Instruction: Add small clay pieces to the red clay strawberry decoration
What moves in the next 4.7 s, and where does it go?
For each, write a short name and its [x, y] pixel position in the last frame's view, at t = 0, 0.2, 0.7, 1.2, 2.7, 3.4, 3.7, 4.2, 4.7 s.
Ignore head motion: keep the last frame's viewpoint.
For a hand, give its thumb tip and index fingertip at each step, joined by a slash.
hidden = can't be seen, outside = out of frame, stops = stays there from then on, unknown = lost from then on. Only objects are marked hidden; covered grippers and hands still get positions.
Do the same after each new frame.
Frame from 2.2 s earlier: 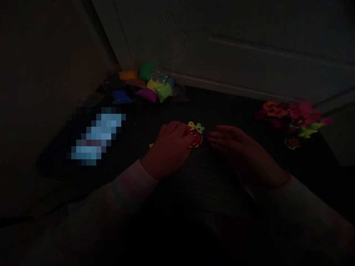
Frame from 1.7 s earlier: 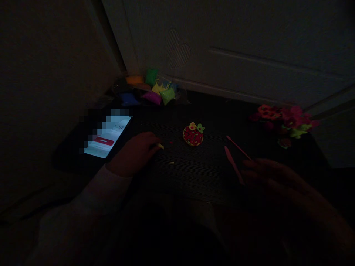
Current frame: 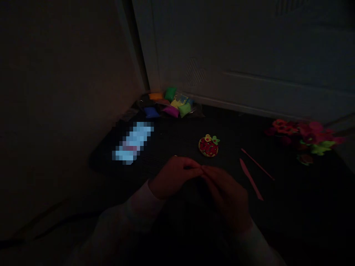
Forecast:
small red clay bit: [202, 170] [204, 178] hidden hidden hidden [188, 152] stops
tiny pinch of red clay: hidden hidden [215, 183] hidden [221, 235] [223, 244] [218, 230] hidden hidden
left hand: [202, 171]/[204, 173] [204, 178]/[205, 181] [205, 172]/[205, 176] [189, 154]/[189, 154] unknown
right hand: [206, 179]/[197, 169] [210, 187]/[200, 178] [220, 186]/[215, 186] [221, 183]/[221, 185] [223, 248]/[218, 244] [225, 261]/[217, 251] [224, 247]/[217, 239] outside/[179, 252] [196, 235]/[190, 231]

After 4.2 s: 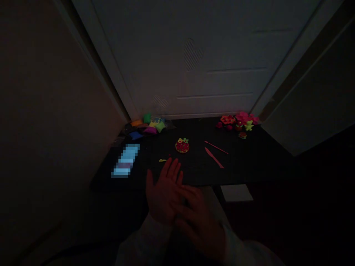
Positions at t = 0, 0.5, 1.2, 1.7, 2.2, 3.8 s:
left hand: [152, 167]/[170, 158] [152, 167]/[170, 159] [151, 159]/[154, 154] [151, 162]/[154, 156] stops
right hand: [178, 220]/[169, 203] [179, 196]/[177, 196] [194, 181]/[190, 174] [195, 181]/[189, 173] [196, 184]/[188, 172] [198, 186]/[188, 173]

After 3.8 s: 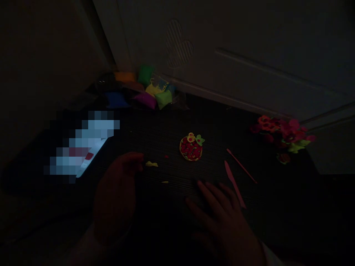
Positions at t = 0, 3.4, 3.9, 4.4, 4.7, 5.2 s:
left hand: [131, 169]/[138, 157] [137, 166]/[145, 159] [130, 163]/[144, 160] [124, 160]/[142, 159] [132, 164]/[143, 157] [127, 162]/[144, 158]
right hand: [196, 222]/[187, 198] [195, 188]/[208, 180] [194, 191]/[207, 181] [196, 188]/[211, 184] [199, 187]/[210, 182] [198, 191]/[208, 183]

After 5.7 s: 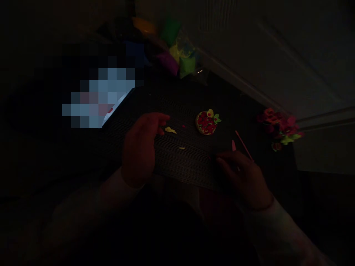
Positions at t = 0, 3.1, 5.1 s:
left hand: [156, 120]/[170, 119] [152, 127]/[167, 131] unknown

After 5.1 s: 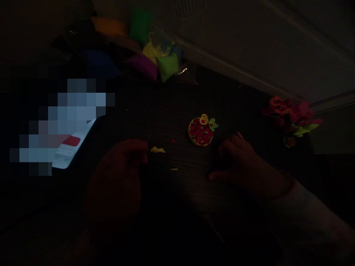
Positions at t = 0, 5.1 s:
right hand: [208, 177]/[220, 160] [222, 203]/[219, 178]

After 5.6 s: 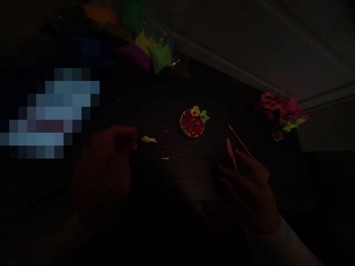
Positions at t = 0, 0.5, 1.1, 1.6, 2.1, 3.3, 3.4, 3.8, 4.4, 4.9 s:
tiny pinch of red clay: hidden hidden hidden [220, 210] [217, 211] [205, 202] [206, 202] [204, 200] [195, 183] [197, 187]
right hand: [225, 178]/[218, 167] [221, 175]/[216, 174] [228, 210]/[225, 217] [241, 218]/[238, 216] [226, 212]/[228, 214] [210, 212]/[207, 218] [210, 213]/[207, 219] [205, 219]/[200, 215] [192, 213]/[189, 191] [201, 202]/[196, 194]

